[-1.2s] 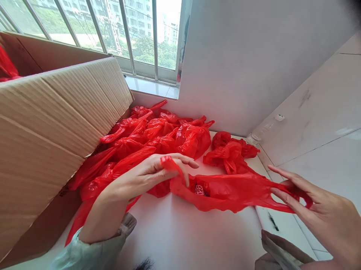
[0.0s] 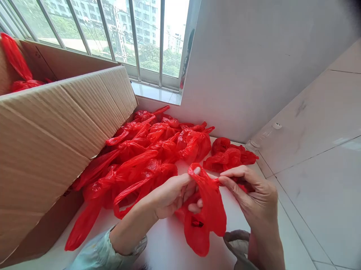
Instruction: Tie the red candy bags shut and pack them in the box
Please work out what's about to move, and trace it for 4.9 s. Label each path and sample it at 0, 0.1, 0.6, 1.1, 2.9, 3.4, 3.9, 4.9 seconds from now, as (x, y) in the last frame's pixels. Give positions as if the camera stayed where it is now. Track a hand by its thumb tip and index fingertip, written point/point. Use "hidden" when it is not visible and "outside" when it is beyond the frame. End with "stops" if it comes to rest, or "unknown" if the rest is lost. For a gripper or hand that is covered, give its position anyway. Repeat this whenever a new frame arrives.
left hand: (205, 166)/(212, 196) (198, 160)/(218, 173) (207, 176)/(197, 201) unknown
right hand: (220, 178)/(221, 181) (224, 181)/(227, 185) (217, 213)/(215, 208) (197, 193)/(186, 187) (139, 202)/(125, 186) unknown

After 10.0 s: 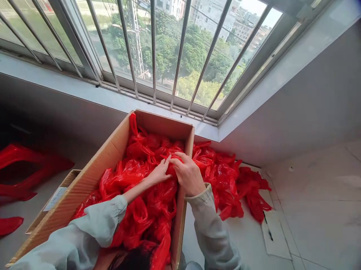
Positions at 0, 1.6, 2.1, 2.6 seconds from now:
red plastic candy bag: hidden (166, 166) (175, 162) (175, 162)
left hand: (176, 171)/(175, 164) (180, 189)/(178, 183) (169, 174)/(167, 165) (168, 178)/(167, 169)
right hand: (177, 167)/(170, 161) (163, 165)/(164, 162) (205, 159)/(197, 157) (208, 202)/(211, 201)

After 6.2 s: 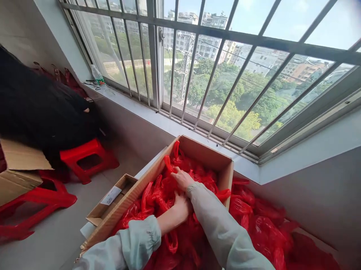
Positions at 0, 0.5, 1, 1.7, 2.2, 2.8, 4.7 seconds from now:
red plastic candy bag: (171, 182) (176, 168) stops
red plastic candy bag: hidden (240, 204) (252, 200) (213, 172) (214, 173) (214, 173) hidden
red plastic candy bag: hidden hidden hidden hidden (236, 187) (250, 189) (208, 165)
right hand: (168, 178)/(169, 172) (248, 192)/(253, 191) (267, 197)/(263, 190) (208, 165)/(210, 161) (236, 179)/(238, 177) (255, 184)/(256, 182) (243, 167)/(244, 167)

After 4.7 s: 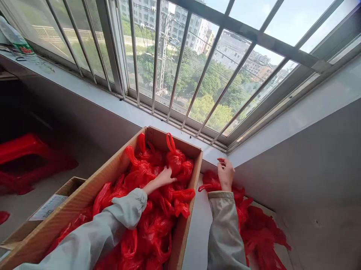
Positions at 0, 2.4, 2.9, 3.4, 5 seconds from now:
left hand: (179, 174)/(177, 168) (174, 186)/(174, 177) (149, 160)/(150, 152) (151, 161)/(151, 154) unknown
right hand: (210, 161)/(212, 160) (159, 145)/(162, 144) unknown

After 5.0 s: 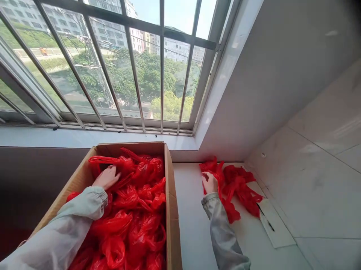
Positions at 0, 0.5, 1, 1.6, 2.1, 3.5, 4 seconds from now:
large cardboard box: (121, 210) (121, 210) (121, 210) (121, 210) (121, 210) (98, 250) (98, 245)
red plastic candy bag: (212, 181) (202, 186) (197, 187) (200, 192) (205, 192) stops
right hand: (199, 174)/(202, 172) (203, 181)/(205, 178) (201, 182)/(203, 179) (199, 191)/(199, 185) (170, 239)/(172, 217) (155, 255)/(160, 212) (152, 247)/(163, 208)

